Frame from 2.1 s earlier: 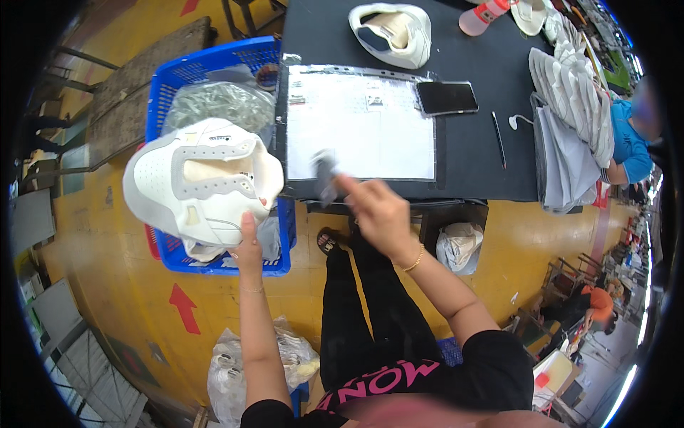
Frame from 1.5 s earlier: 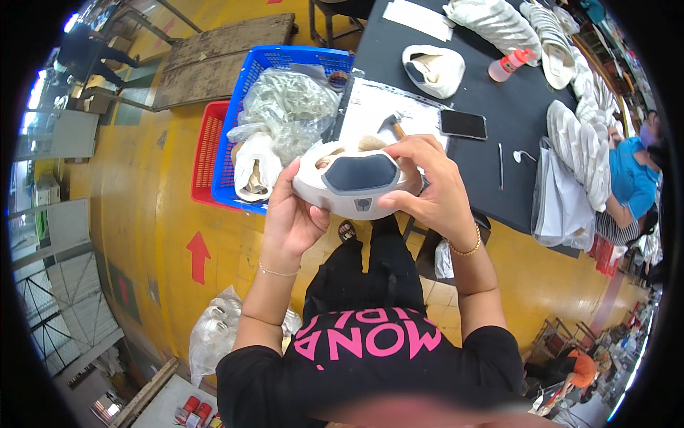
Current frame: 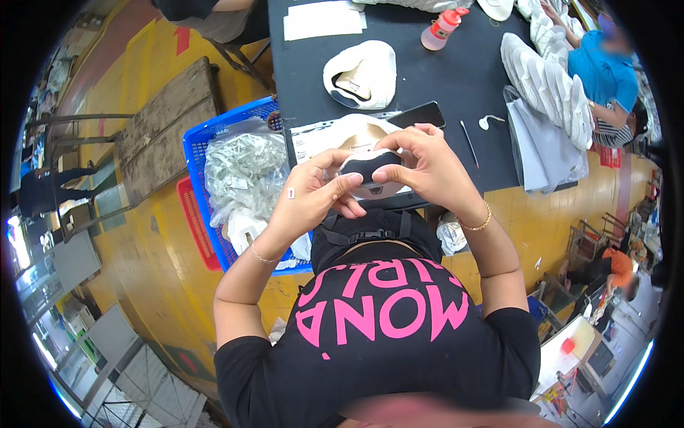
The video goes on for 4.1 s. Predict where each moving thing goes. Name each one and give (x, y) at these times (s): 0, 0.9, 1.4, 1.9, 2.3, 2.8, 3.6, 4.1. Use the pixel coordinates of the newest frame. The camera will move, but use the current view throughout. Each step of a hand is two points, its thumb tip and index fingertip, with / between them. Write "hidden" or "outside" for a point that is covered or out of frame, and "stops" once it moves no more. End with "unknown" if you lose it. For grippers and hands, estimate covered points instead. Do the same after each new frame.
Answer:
white shoe upper with navy heel: (361, 158) (380, 183) (374, 185) (376, 181) (370, 173) (367, 177) (376, 144) (372, 145)
left hand: (359, 175)/(360, 158) (367, 184)/(375, 184) (357, 174)/(364, 187) (357, 158)/(371, 172) (359, 160)/(364, 174) (360, 168)/(362, 178) (354, 117)/(370, 129) (344, 121)/(350, 106)
right hand: (374, 179)/(383, 160) (396, 160)/(384, 174) (383, 170)/(379, 188) (386, 153)/(375, 169) (365, 170)/(377, 171) (377, 153)/(372, 173) (395, 105)/(384, 130) (395, 110)/(377, 127)

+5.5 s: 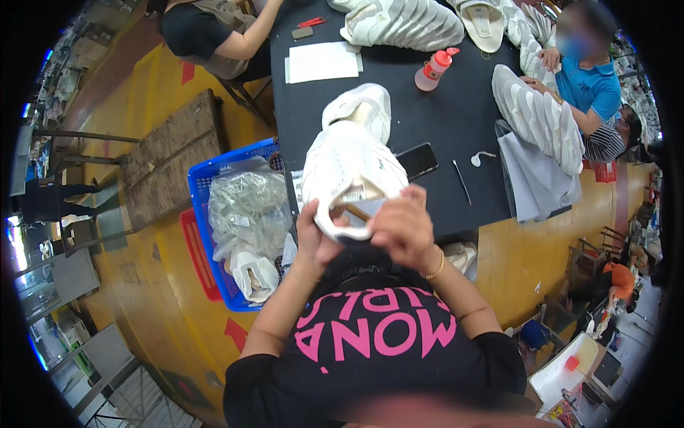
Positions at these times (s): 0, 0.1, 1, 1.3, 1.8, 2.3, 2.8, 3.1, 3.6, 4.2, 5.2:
white shoe upper with navy heel: (353, 180) (354, 195) (353, 203) (359, 218) (363, 214) (360, 211) (368, 222) (365, 236) (368, 245) (368, 244) (368, 231)
left hand: (306, 197)/(336, 182) (312, 188)/(339, 178) (320, 193)/(343, 181) (323, 193)/(350, 190) (321, 193)/(352, 188) (310, 208)/(322, 208) (353, 200)/(356, 211) (354, 214)/(352, 227) (356, 223)/(357, 237) (353, 220)/(354, 236) (345, 222)/(351, 232)
right hand: (371, 235)/(378, 224) (395, 192)/(394, 183) (354, 208)/(362, 187) (358, 221)/(361, 202) (363, 225)/(371, 195) (369, 219)/(372, 196) (371, 223)/(370, 204) (372, 239)/(368, 218) (377, 248)/(375, 226) (376, 254)/(376, 229) (430, 271)/(425, 210)

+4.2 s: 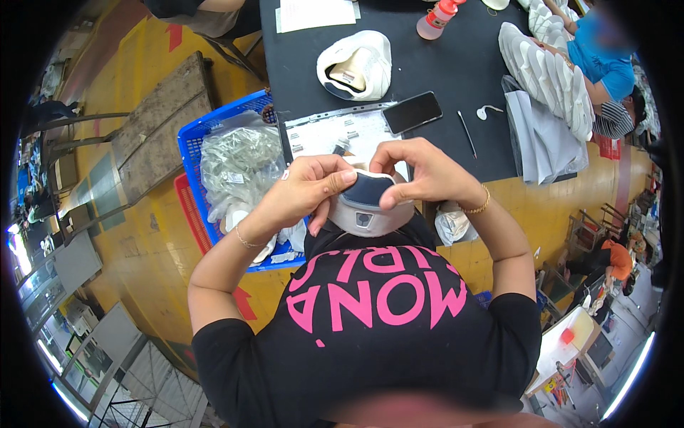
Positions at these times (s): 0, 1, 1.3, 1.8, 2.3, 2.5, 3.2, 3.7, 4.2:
white shoe upper with navy heel: (371, 196) (371, 180) (374, 190) (384, 192) (377, 152) (373, 158) (362, 142) (371, 157) (368, 165)
left hand: (353, 168)/(354, 187) (344, 170)/(350, 182) (349, 170)/(352, 184) (360, 184)/(367, 182) (355, 173)/(349, 163) (361, 183)/(351, 171) (373, 185)/(357, 175) (369, 164)/(361, 154) (369, 168)/(362, 157)
right hand: (380, 207)/(379, 179) (444, 226)/(437, 155) (376, 217)/(387, 174) (390, 215)/(404, 174) (367, 187)/(394, 124) (358, 204)/(392, 123) (363, 193)/(380, 130) (362, 191)/(381, 124) (360, 185)/(385, 121)

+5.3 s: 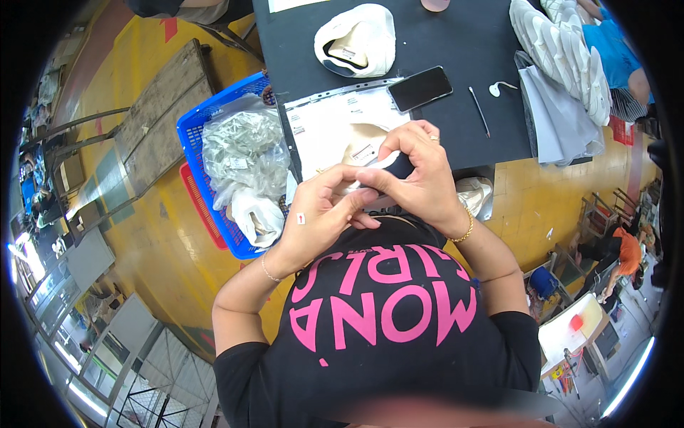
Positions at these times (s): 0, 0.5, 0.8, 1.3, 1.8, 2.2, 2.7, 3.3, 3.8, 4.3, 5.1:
white shoe upper with navy heel: (369, 158) (356, 107) (355, 40) (358, 41) (357, 46) (359, 44) (339, 48) outside outside hidden hidden
left hand: (370, 192)/(371, 178) (260, 139)/(252, 111) (294, 127)/(290, 114) (319, 103)/(317, 101) (345, 93)/(337, 69) (346, 95)/(342, 64) (319, 87)/(311, 65) outside outside (380, 137)/(389, 115) (439, 249)/(440, 242)
right hand: (366, 177)/(386, 160) (365, 164)/(379, 140) (334, 90)/(335, 72) (332, 92)/(328, 62) (379, 87)/(381, 78) (373, 84)/(374, 79) (403, 38)/(396, 52) outside (360, 16)/(364, 1) (393, 159)/(397, 150) (475, 310)/(479, 306)

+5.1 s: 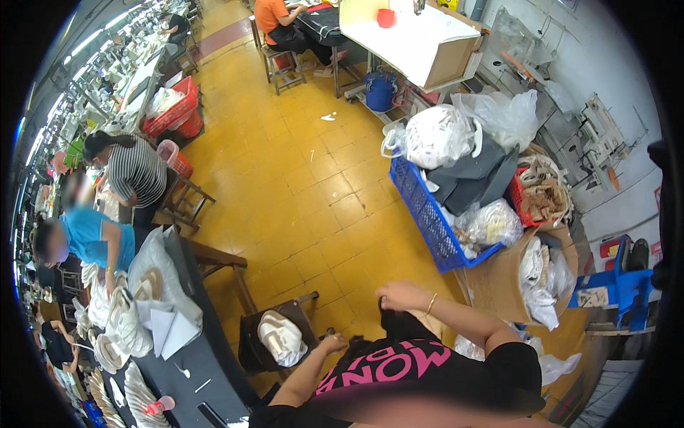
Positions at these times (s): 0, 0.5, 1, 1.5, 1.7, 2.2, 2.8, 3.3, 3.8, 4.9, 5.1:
left hand: (346, 344)/(343, 339) (292, 310)/(290, 313) (257, 131)/(256, 133) (224, 151)/(224, 155) (215, 121)/(214, 126) (223, 63)/(223, 66) (200, 60)/(199, 64) (189, 60)/(190, 61) (173, 60)/(172, 62) (178, 58)/(179, 59) (177, 57)/(179, 59)
right hand: (385, 308)/(382, 297) (290, 219)/(286, 217) (364, 140)/(369, 144) (255, 79)/(258, 80) (252, 74)/(255, 75) (253, 47)/(253, 51) (221, 47)/(224, 47) (205, 44)/(209, 43) (189, 49)/(191, 47) (176, 56)/(178, 56) (176, 54)/(178, 55)

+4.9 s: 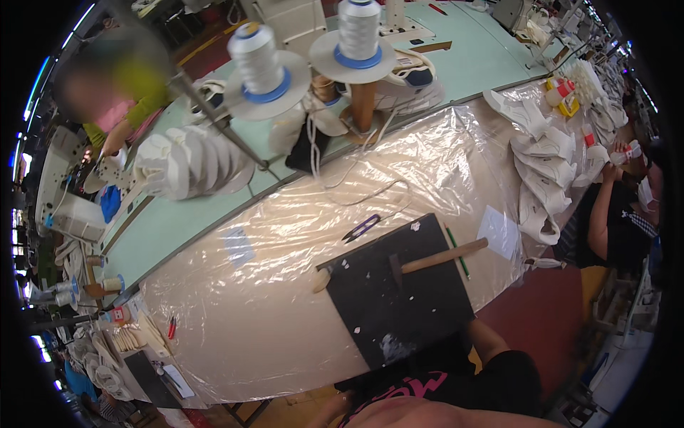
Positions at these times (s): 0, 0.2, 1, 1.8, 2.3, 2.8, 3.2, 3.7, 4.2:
white shoe upper with cream lining: (407, 73) (407, 73) (407, 73) (400, 65) (500, 37) (396, 280) (345, 332) (347, 329) (276, 351)
left hand: (351, 398)/(354, 393) (358, 393)/(361, 388) (406, 357)/(400, 348) (401, 312)/(390, 298) (405, 308)/(394, 294) (381, 320)/(370, 308) (385, 344)/(376, 334) (386, 351)/(380, 341) (289, 376)/(282, 352)
right hand: (453, 306)/(454, 303) (464, 299)/(464, 297) (500, 326)/(492, 323) (379, 71)/(377, 61) (558, 86)/(541, 78) (450, 228)/(431, 228) (419, 273)/(389, 285) (413, 263)/(389, 275) (384, 229)/(377, 215)

